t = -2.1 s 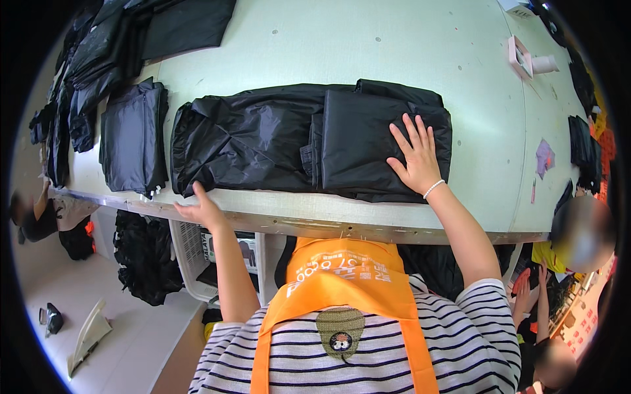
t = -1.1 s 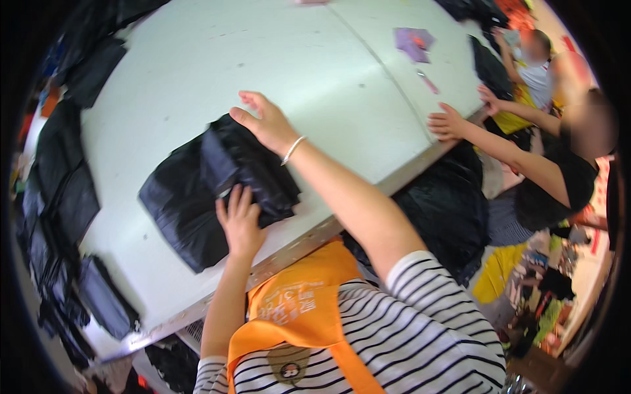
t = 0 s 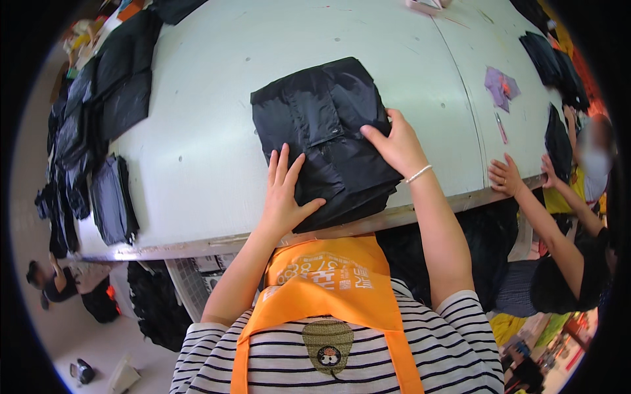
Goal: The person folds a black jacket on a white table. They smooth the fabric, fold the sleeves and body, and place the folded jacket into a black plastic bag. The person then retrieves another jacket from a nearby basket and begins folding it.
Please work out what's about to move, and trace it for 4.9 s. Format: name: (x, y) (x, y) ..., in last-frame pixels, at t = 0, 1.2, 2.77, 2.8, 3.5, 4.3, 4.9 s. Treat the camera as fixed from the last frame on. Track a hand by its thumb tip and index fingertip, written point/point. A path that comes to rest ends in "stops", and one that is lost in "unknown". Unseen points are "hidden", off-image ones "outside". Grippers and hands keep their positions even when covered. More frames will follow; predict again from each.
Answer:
black jacket: (323, 143) (322, 144) (319, 169) stops
left hand: (320, 201)/(304, 155) (253, 179)/(248, 174) (286, 198)/(279, 192) (285, 200)/(279, 193) (292, 213)/(279, 193) (301, 218)/(280, 193) (302, 194)/(282, 193)
right hand: (369, 128)/(384, 114) (564, 235)/(579, 237) (343, 186)/(387, 157) (343, 187)/(387, 160) (360, 242)/(375, 216) (348, 166)/(381, 138) (342, 174)/(398, 145)

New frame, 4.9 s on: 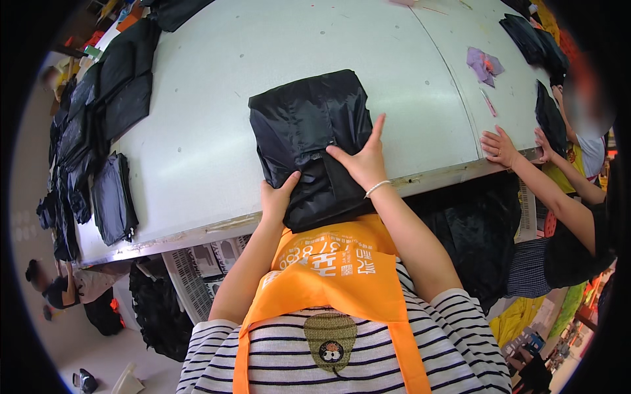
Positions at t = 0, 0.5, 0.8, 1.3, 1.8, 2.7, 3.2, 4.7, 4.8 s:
black jacket: (314, 148) (290, 120) (287, 126) (297, 127) (297, 120) (444, 211) (328, 190) (356, 169) (363, 165)
black HIMALAYA packaging bag: (114, 199) (114, 199) (114, 199) (114, 195) (104, 172) (322, 122) (320, 101) (364, 79) (373, 76)
left hand: (296, 173)/(278, 177) (290, 157)/(281, 150) (300, 183)/(300, 176) (136, 194)/(126, 186) (114, 166)/(116, 159) (331, 158)/(332, 143) (320, 131)/(323, 126) (304, 132)/(303, 127) (314, 150)/(318, 133)
right hand: (333, 147)/(385, 116) (263, 153)/(285, 120) (284, 157)/(297, 129) (292, 154)/(297, 135) (290, 144)/(303, 126) (434, 206)/(453, 189) (349, 245)/(361, 223) (351, 185)/(369, 175) (354, 179)/(374, 172)

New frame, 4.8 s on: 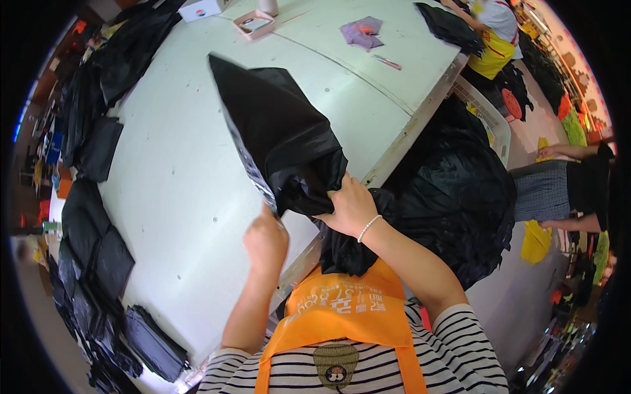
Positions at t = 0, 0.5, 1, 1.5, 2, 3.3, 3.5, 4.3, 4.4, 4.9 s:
black jacket: (320, 200) (358, 240) (340, 242) (343, 235) (345, 224) (316, 185) (333, 179) (332, 151) (331, 152) (340, 131)
black HIMALAYA packaging bag: (276, 128) (305, 146) (375, 137) (367, 138) (365, 137) (319, 150) (332, 151) (352, 121) (348, 122) (342, 100)
left hand: (275, 218)/(269, 203) (337, 190)/(332, 174) (327, 248)/(330, 213) (313, 216)/(295, 174) (311, 220)/(314, 182) (323, 258)/(327, 242) (340, 205)/(321, 143) (323, 193)/(341, 159) (321, 193)/(337, 165) (333, 168)/(362, 138)
right hand: (321, 217)/(332, 199) (326, 213)/(335, 194) (334, 191)/(341, 165) (358, 179)/(366, 158) (358, 159)/(368, 137) (353, 214)/(344, 209) (352, 218)/(344, 210) (335, 193)/(331, 183) (326, 193)/(325, 183) (334, 170)/(328, 170)

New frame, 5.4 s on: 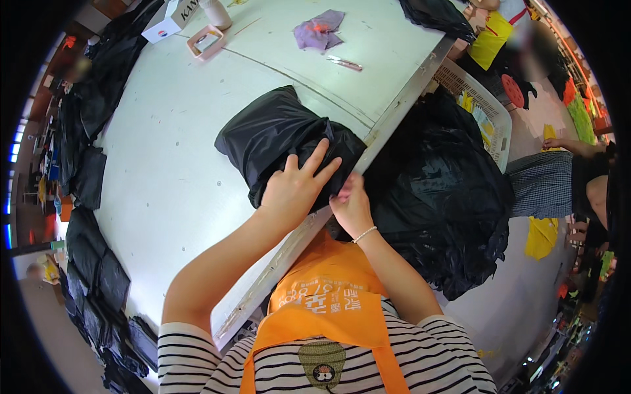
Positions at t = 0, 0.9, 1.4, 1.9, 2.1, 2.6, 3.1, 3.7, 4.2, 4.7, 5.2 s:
black jacket: (306, 153) (232, 185) (238, 203) (231, 231) (234, 204) (234, 195) (240, 225) (236, 200) (260, 203) (251, 187) hidden
black HIMALAYA packaging bag: (281, 143) (214, 206) (212, 216) (210, 230) (209, 226) (206, 220) (209, 221) (209, 217) (222, 217) stops
left hand: (298, 187)/(336, 160) (237, 222)/(246, 184) (255, 228)/(259, 210) (257, 245)/(259, 233) (249, 238)/(251, 217) (246, 213)/(243, 194) (230, 236)/(228, 223) (261, 239)/(259, 230) (254, 213)/(242, 178) (227, 201)/(216, 181) (231, 202)/(220, 181)
right hand: (337, 190)/(340, 185) (273, 212)/(269, 209) (280, 194)/(283, 194) (280, 211)/(280, 211) (285, 245)/(277, 241) (263, 259)/(265, 255) (262, 261)/(267, 252) (267, 255)/(270, 251) (283, 213)/(277, 190) (254, 206)/(251, 192) (247, 197)/(237, 173)

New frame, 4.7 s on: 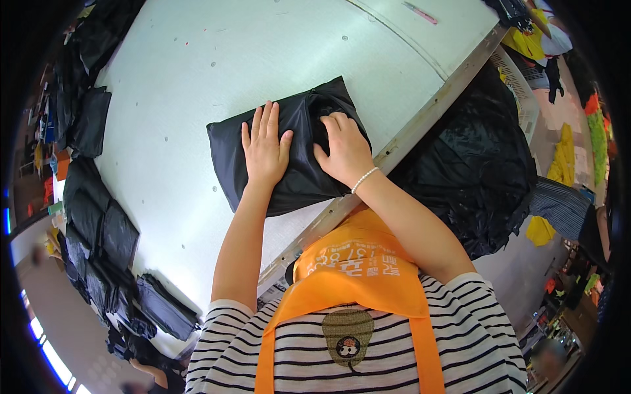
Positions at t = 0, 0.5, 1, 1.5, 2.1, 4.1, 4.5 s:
black HIMALAYA packaging bag: (286, 148) (284, 149) (288, 153) (289, 151) (296, 155) (314, 153) (312, 158)
left hand: (288, 131)/(275, 106) (291, 132)/(279, 107) (298, 145)/(285, 119) (313, 130)/(310, 111) (337, 133)/(324, 115) (342, 153)/(343, 131) (300, 105)/(294, 104)
right hand: (326, 138)/(324, 121) (322, 127)/(316, 97) (309, 155)/(324, 117) (320, 144)/(318, 119) (347, 124)/(353, 127) (332, 140)/(335, 130) (343, 140)/(347, 130)

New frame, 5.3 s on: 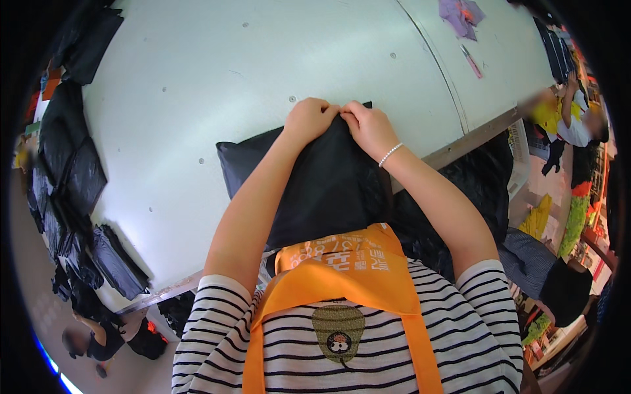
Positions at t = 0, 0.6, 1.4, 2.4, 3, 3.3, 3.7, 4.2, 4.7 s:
black HIMALAYA packaging bag: (308, 177) (307, 176) (306, 174) (308, 163) (314, 189) (321, 174) (321, 206) (292, 267) (292, 267)
left hand: (334, 109)/(328, 113) (347, 113)/(326, 110) (350, 123)/(326, 122) (370, 154)/(341, 140) (284, 216)/(238, 218) (306, 221)/(274, 241) (319, 247)/(314, 268) (294, 277)/(297, 283) (278, 222)/(275, 222)
right hand: (343, 115)/(347, 115) (356, 157)/(363, 141) (350, 153)/(353, 149) (378, 217)/(370, 212) (379, 172)/(385, 151) (367, 135)/(361, 115) (324, 171)/(297, 149) (335, 204)/(328, 198) (409, 162)/(409, 164)

